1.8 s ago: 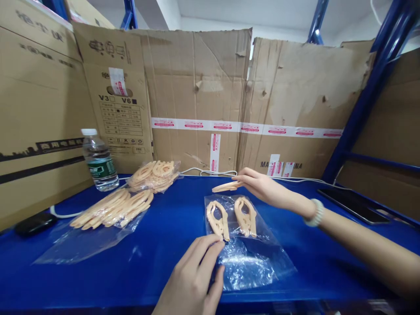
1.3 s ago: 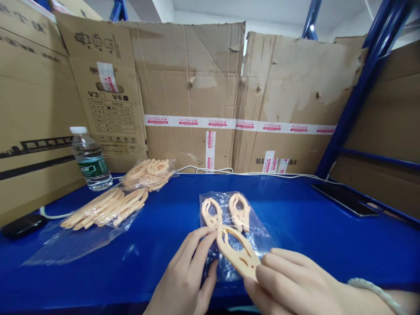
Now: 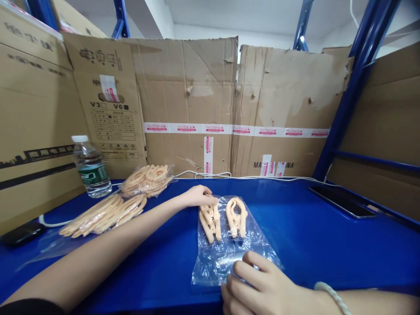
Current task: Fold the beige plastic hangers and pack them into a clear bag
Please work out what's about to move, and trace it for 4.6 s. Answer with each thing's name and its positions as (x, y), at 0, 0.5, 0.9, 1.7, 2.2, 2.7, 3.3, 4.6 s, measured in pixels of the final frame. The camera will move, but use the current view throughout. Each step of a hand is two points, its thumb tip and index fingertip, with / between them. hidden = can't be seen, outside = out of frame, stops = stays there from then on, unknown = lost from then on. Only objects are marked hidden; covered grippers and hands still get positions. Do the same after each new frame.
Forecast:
folded beige plastic hanger: (210, 220) (211, 221) (211, 221) (212, 221) (212, 221) (221, 216) (227, 213) (237, 204)
clear bag with a few folded beige hangers: (228, 238) (228, 238) (230, 239) (225, 224) (225, 223) (233, 220) (238, 215) (249, 214)
left hand: (218, 201)/(212, 195) (209, 205)/(209, 191) (206, 298)/(213, 262) (201, 235)/(202, 241) (202, 244)/(208, 251) (211, 248)/(224, 251) (246, 265)/(256, 255) (245, 190)/(252, 194)
right hand: (227, 291)/(227, 290) (265, 268)/(251, 258) (282, 280)/(266, 248) (254, 227)/(266, 238) (260, 231)/(254, 238) (286, 231)/(263, 232) (267, 206)/(259, 205) (273, 202)/(273, 208)

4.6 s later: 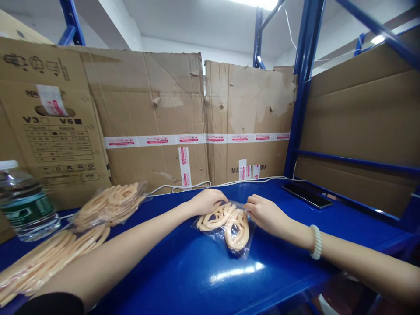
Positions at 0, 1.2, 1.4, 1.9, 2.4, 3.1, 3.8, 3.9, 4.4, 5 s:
clear bag with a few folded beige hangers: (226, 227) (228, 225) (228, 226) (228, 226) (228, 227) (230, 220) (264, 189) (264, 187) (266, 189) (265, 190)
left hand: (221, 202)/(229, 204) (218, 207)/(222, 212) (219, 205)/(223, 209) (220, 205)/(218, 212) (218, 203)/(219, 202) (209, 243)/(230, 215) (268, 200)/(263, 193) (269, 196)/(265, 190) (266, 229)/(263, 207) (141, 258)/(147, 221)
right hand: (248, 210)/(249, 216) (275, 239)/(245, 216) (274, 239)/(246, 218) (274, 238)/(246, 219) (270, 222)/(252, 212) (235, 244)/(225, 221) (286, 196)/(268, 188) (285, 192)/(268, 186) (283, 189)/(268, 181) (215, 242)/(196, 248)

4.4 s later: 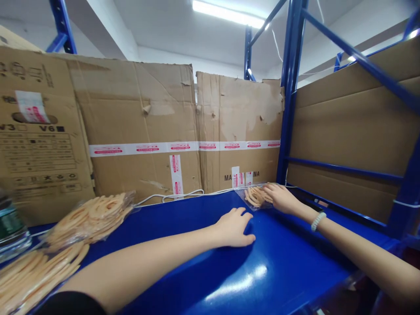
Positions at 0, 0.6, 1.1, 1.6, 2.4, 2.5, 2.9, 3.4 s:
clear bag of stacked beige hangers: (36, 276) (36, 276) outside outside (178, 215) (178, 213) (178, 210) (174, 212)
left hand: (256, 241)/(254, 217) (115, 285)/(126, 239) (32, 295)/(38, 261) outside/(85, 276) (195, 214)/(188, 203) (195, 209)/(189, 202) (177, 213)/(181, 201) (169, 221)/(168, 216)
right hand: (274, 197)/(260, 189) (201, 260)/(180, 269) (193, 278)/(178, 289) (198, 274)/(178, 285) (214, 217)/(205, 210) (211, 216)/(202, 209) (202, 198)/(196, 196) (196, 231)/(181, 218)

